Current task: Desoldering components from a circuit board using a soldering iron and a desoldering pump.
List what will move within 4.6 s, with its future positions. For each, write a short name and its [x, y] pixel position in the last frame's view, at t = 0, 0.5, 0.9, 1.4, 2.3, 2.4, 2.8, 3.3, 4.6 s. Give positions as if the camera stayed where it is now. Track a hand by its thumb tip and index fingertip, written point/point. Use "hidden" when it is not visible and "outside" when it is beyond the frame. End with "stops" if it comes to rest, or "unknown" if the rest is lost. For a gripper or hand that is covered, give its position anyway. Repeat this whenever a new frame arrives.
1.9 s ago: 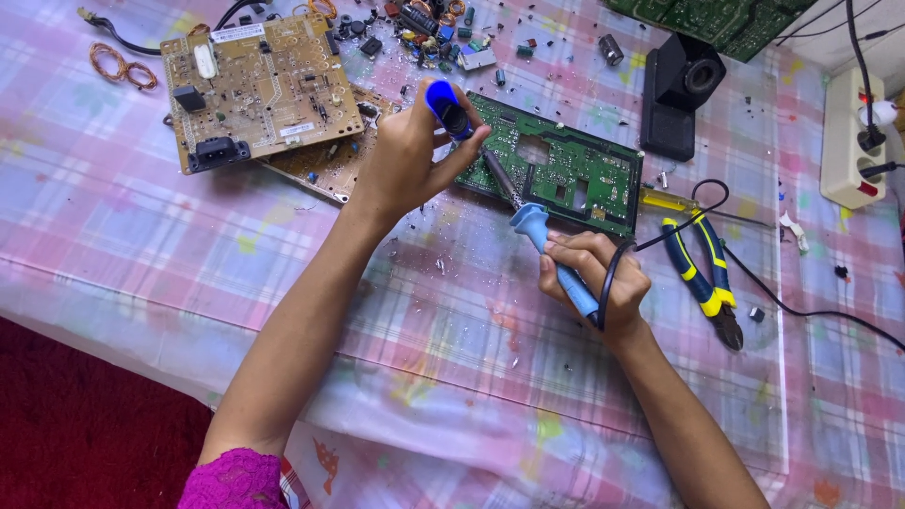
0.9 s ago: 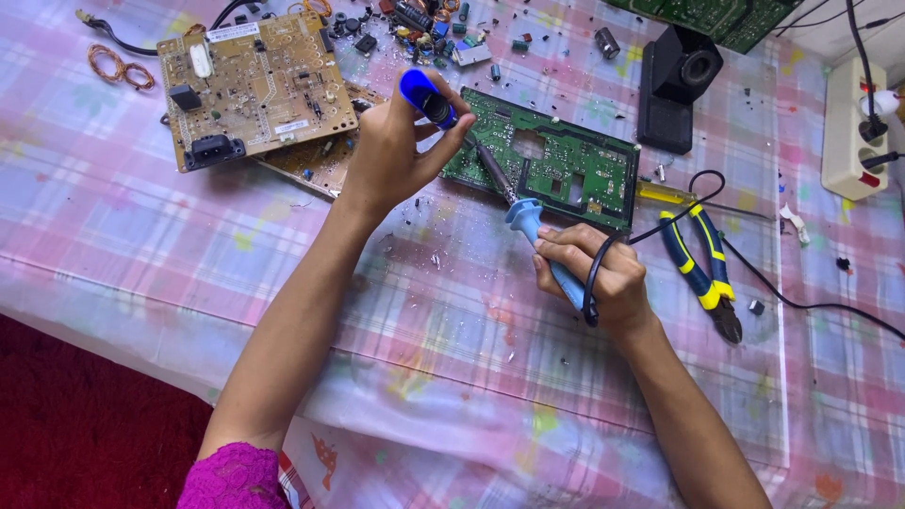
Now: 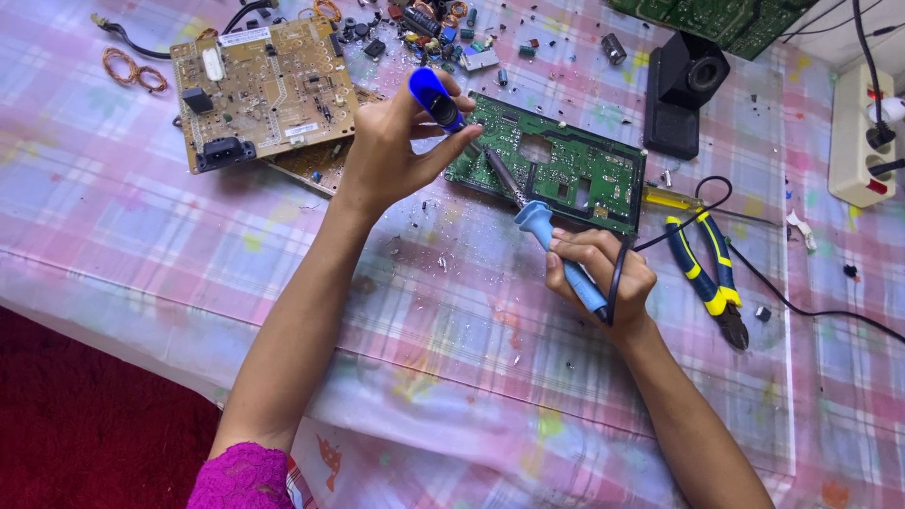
blue desoldering pump: [441, 105] [446, 115] [447, 114] [452, 118] [456, 124] [460, 123] [517, 58] [429, 41] [356, 76]
light blue soldering iron: [542, 228] [560, 214] [560, 216] [548, 223] [596, 199] [610, 197] [619, 192] [598, 194] [593, 192]
left hand: [479, 133]/[454, 86] [484, 142]/[461, 108] [483, 140]/[461, 110] [487, 145]/[468, 116] [490, 150]/[474, 121] [493, 150]/[478, 120] [527, 83]/[528, 47] [454, 57]/[434, 23] [346, 46]/[309, 36]
right hand: [554, 246]/[560, 250] [587, 229]/[594, 235] [583, 232]/[587, 236] [558, 247]/[564, 250] [630, 208]/[627, 217] [647, 204]/[643, 214] [655, 202]/[650, 208] [632, 198]/[629, 196] [637, 195]/[634, 198]

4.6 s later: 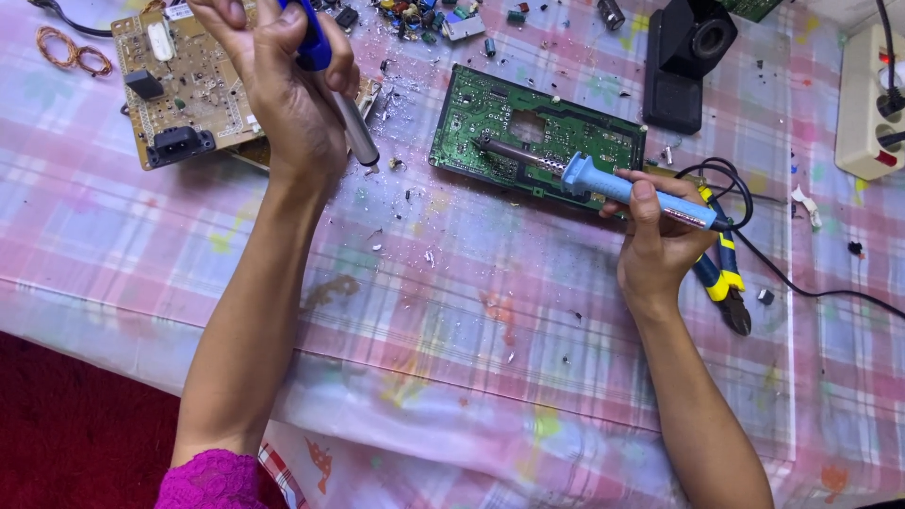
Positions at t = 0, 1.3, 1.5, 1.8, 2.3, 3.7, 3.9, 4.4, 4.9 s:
blue desoldering pump: [317, 54] [391, 62] [391, 63] [387, 58] [383, 57] [327, 35] [303, 36] [296, 30] [333, 54]
light blue soldering iron: [591, 178] [590, 173] [591, 174] [597, 122] [542, 54] [538, 46] [545, 62] [539, 71] [533, 25]
left hand: [302, 17]/[255, 6] [427, 62]/[406, 35] [429, 62]/[408, 33] [423, 58]/[408, 36] [415, 53]/[395, 24] [353, 16]/outside [326, 10]/outside [317, 4]/outside [324, 19]/[345, 53]
right hand: [640, 182]/[636, 184] [638, 180]/[634, 178] [636, 176]/[631, 179] [633, 97]/[633, 105] [564, 4]/[573, 21] [542, 2]/[558, 21] [543, 36]/[560, 28] [533, 45]/[546, 45] [529, 7]/outside

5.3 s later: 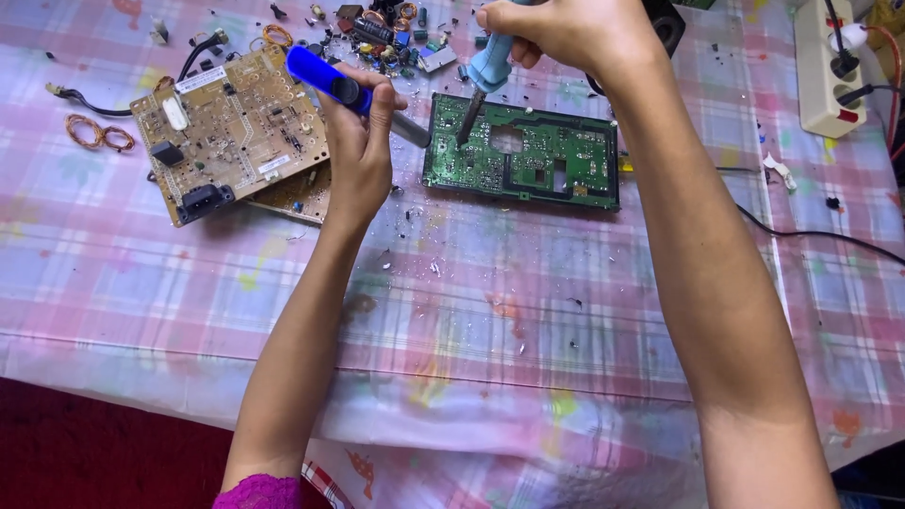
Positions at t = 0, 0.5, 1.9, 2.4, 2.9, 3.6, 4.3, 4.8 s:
blue desoldering pump: [353, 96] [357, 87] [383, 98] [384, 100] [390, 101] [397, 104] [400, 105] [470, 69]
light blue soldering iron: [493, 58] [533, 139] [529, 218] [557, 192] [557, 193] [559, 196] [576, 190] [588, 186]
left hand: [381, 88]/[371, 79] [390, 87]/[365, 59] [419, 104]/[395, 79] [421, 104]/[398, 82] [427, 108]/[405, 84] [432, 112]/[410, 87] [436, 118]/[417, 91] [489, 95]/[469, 36]
right hand: [489, 18]/[503, 37] [534, 119]/[551, 129] [542, 231]/[555, 234] [587, 192]/[590, 204] [588, 193]/[591, 206] [591, 196]/[593, 209] [613, 191]/[614, 203] [628, 186]/[629, 199]

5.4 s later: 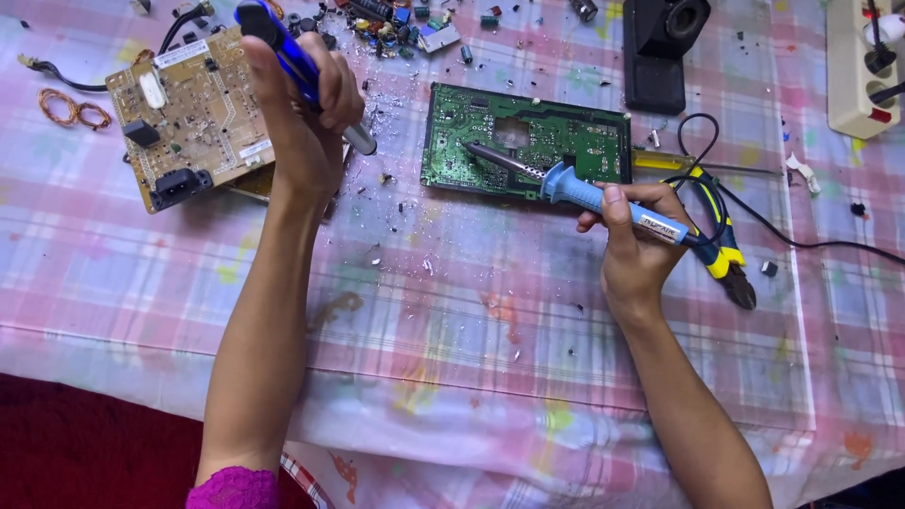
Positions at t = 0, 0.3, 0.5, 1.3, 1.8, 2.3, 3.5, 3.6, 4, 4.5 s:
blue desoldering pump: [303, 73] [290, 76] [284, 74] [368, 80] [377, 85] [374, 86] [378, 92] stops
light blue soldering iron: [573, 188] [572, 187] [574, 187] [575, 180] [572, 182] [574, 181] [569, 143] [564, 135] [544, 101] [508, 89]
left hand: [256, 58]/[322, 102] [271, 52]/[246, 26] [265, 57]/[172, 11] [397, 77]/[382, 55] [411, 87]/[394, 62] [409, 88]/[395, 67] [412, 96]/[393, 63] stops
right hand: [611, 189]/[612, 198] [611, 189]/[614, 198] [613, 187]/[617, 197] [614, 182]/[616, 184] [612, 182]/[613, 183] [616, 175]/[619, 184] [599, 115]/[611, 129] [586, 102]/[603, 119] [560, 56]/[574, 77] [511, 73]/[530, 52]

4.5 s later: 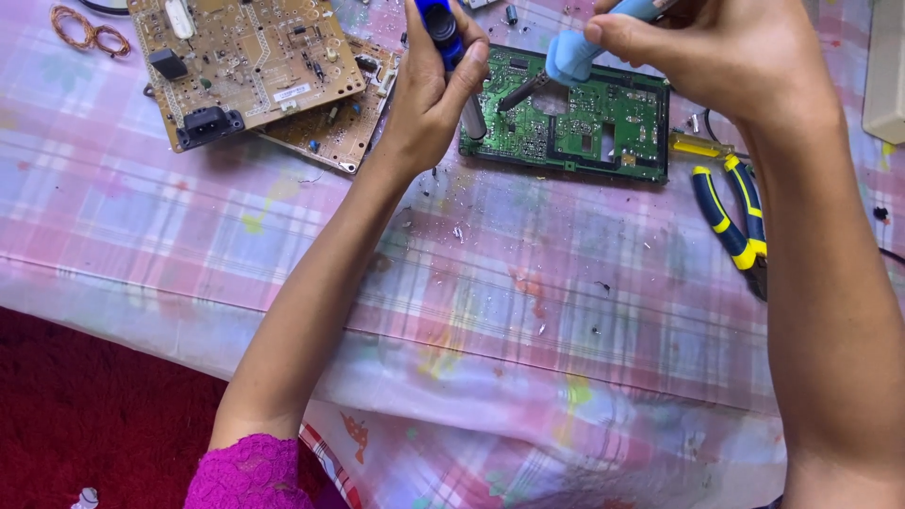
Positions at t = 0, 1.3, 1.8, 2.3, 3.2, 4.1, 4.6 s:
blue desoldering pump: [445, 38] [454, 44] [462, 46] [463, 47] [464, 47] [465, 44] [457, 41]
light blue soldering iron: [583, 47] [556, 44] hidden hidden [577, 44] [573, 34] [646, 102]
left hand: [482, 46]/[467, 7] [492, 60]/[474, 23] [497, 63]/[479, 17] [499, 65]/[475, 2] [502, 63]/[490, 34] [502, 65]/[492, 35] [495, 61]/[488, 44]
right hand: [590, 28]/[613, 7] [564, 21]/[608, 28] unknown

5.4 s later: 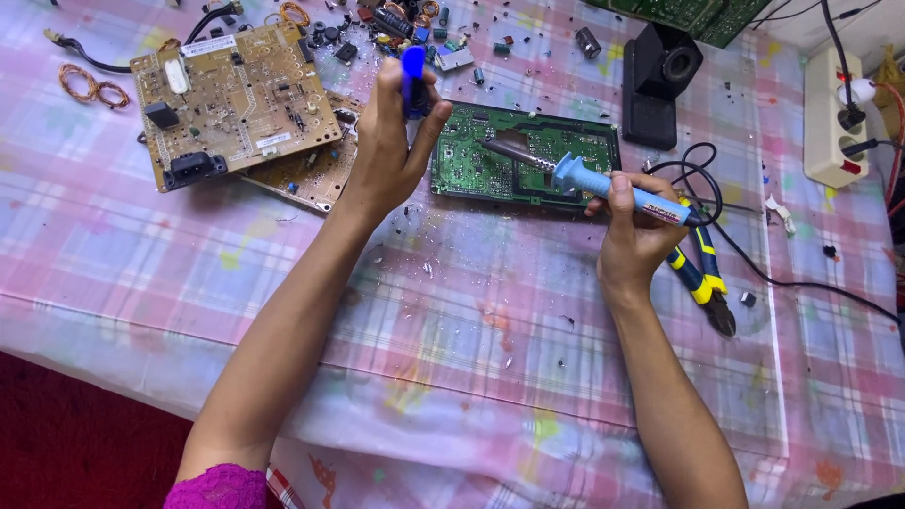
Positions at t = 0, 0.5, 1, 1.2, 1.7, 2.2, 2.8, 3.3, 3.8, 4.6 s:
blue desoldering pump: [414, 88] [379, 74] [396, 85] [402, 92] [402, 91] [391, 82] [393, 81] [416, 88] stops
light blue soldering iron: [583, 177] [581, 178] [577, 180] [575, 182] [568, 192] [563, 194] [557, 203] [545, 215] [536, 222] [559, 201]
left hand: [445, 105]/[426, 86] [416, 78]/[389, 47] [430, 92]/[407, 65] [436, 98]/[418, 75] [438, 98]/[419, 75] [427, 90]/[406, 66] [424, 88]/[406, 64] [451, 104]/[430, 70] stops
right hand: [619, 177]/[618, 179] [617, 178]/[617, 181] [617, 179]/[613, 182] [614, 180]/[611, 183] [608, 189]/[610, 208] [601, 194]/[601, 211] [585, 208]/[587, 222] [566, 224]/[576, 232] [550, 237]/[561, 240] [590, 205]/[594, 216]

